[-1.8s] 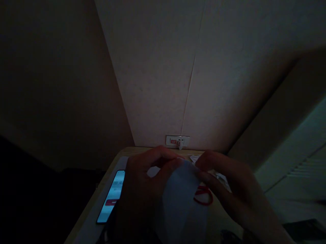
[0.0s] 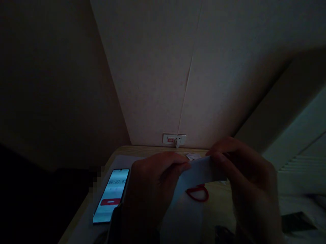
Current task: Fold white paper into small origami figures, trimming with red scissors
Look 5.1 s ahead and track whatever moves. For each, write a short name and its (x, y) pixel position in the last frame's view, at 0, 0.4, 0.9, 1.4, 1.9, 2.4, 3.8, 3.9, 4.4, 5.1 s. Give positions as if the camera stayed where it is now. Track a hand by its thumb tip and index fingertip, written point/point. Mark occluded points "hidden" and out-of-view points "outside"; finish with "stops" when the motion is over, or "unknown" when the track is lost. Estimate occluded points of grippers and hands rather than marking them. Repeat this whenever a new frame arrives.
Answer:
folded white paper: (197, 173) (200, 167) (204, 177) (213, 173) (194, 172) (184, 164) (186, 148) (185, 147) (178, 148) (176, 146)
left hand: (184, 162)/(190, 171) (182, 162)/(185, 164) (188, 165)/(194, 173) (185, 166)/(189, 175) (173, 156)/(178, 164) (179, 156)/(176, 160) (152, 135)/(145, 124) (152, 132)/(155, 127) (169, 148)/(149, 123) (169, 149)/(165, 154)
right hand: (210, 152)/(213, 164) (223, 149)/(225, 156) (220, 153)/(222, 159) (239, 149)/(241, 157) (212, 159)/(212, 165) (190, 164)/(193, 170) (207, 155)/(209, 161) (208, 155)/(206, 163) (204, 155)/(199, 161) (188, 156)/(188, 150)

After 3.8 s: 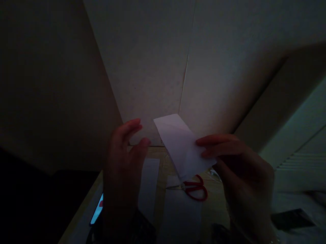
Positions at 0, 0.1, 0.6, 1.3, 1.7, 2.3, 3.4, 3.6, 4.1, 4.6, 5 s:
folded white paper: (182, 146) (181, 145) (173, 146) (173, 145) (160, 137) (162, 145) (173, 153) (179, 163) (184, 149) (149, 139) (141, 137)
left hand: (148, 134)/(141, 123) (148, 131)/(151, 126) (165, 146)/(145, 122) (165, 147)/(161, 153) (156, 142)/(150, 148) (176, 151)/(167, 147) (168, 145)/(168, 152) (177, 153)/(175, 144) (175, 145)/(166, 132) (164, 140)/(158, 146) (167, 141)/(151, 142)
right hand: (204, 153)/(204, 159) (204, 153)/(202, 161) (200, 153)/(195, 159) (185, 154)/(184, 149) (185, 164)/(187, 165) (191, 149)/(192, 158) (195, 150)/(197, 151) (191, 154)/(194, 159) (201, 144)/(203, 153) (200, 159)/(195, 161) (195, 184)/(194, 181)

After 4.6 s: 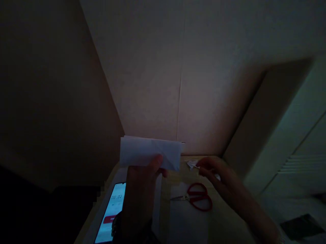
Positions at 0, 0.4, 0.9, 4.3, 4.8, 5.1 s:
folded white paper: (151, 152) (144, 152) hidden (142, 162) (142, 158) (143, 158)
left hand: (164, 153)/(159, 159) (167, 155)/(153, 157) unknown
right hand: (199, 168)/(195, 169) (199, 193)/(197, 190) (205, 205)/(199, 199) (175, 191)/(167, 194) (178, 190)/(167, 190) (178, 192)/(170, 197)

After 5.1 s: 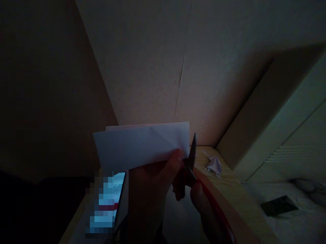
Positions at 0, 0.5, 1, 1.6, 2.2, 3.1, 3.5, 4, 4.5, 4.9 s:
folded white paper: (143, 145) (140, 148) (139, 149) (133, 151) (146, 147) (138, 141) (139, 138) (156, 188) (179, 183) (182, 157)
red-handled scissors: (198, 184) (196, 181) (196, 181) (192, 177) (198, 172) (206, 170) (191, 180) (191, 183) (198, 177) (198, 177)
left hand: (182, 152)/(181, 167) (179, 150)/(179, 160) (180, 150)/(176, 157) (178, 149)/(172, 162) (186, 152)/(179, 160) (173, 146)/(168, 153) (173, 146)/(173, 149) (160, 167)/(166, 148) unknown
right hand: (185, 181)/(173, 186) (181, 183)/(169, 180) (178, 184)/(171, 182) (180, 180)/(177, 191) (176, 167)/(184, 184) (192, 163)/(193, 188) (191, 179)/(190, 178) (189, 176)/(184, 177) (180, 159)/(184, 164) (189, 144)/(194, 155)

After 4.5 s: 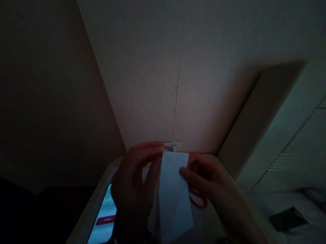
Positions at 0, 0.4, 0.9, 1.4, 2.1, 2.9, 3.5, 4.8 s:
folded white paper: (174, 193) (178, 167) (174, 159) (176, 155) (170, 154) (169, 154) (175, 160) (178, 158)
right hand: (175, 170)/(179, 174) (184, 155)/(189, 166) (187, 156)/(191, 160) (187, 162)/(192, 137) (185, 160)/(183, 149) (186, 162)/(179, 152) (184, 160)/(186, 155) (189, 155)/(188, 152)

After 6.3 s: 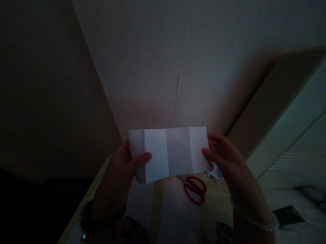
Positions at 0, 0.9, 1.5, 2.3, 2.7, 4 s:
folded white paper: (169, 153) (181, 163) (176, 166) (176, 158) (176, 160) (173, 156)
left hand: (155, 152)/(145, 139) (180, 186)/(177, 172) (159, 147)/(158, 148) (166, 155)/(161, 147) (162, 149)/(167, 148) unknown
right hand: (203, 147)/(205, 138) (196, 147)/(196, 149) (203, 150)/(207, 155) (198, 147)/(196, 139) (194, 148)/(194, 135) (196, 153)/(197, 130)

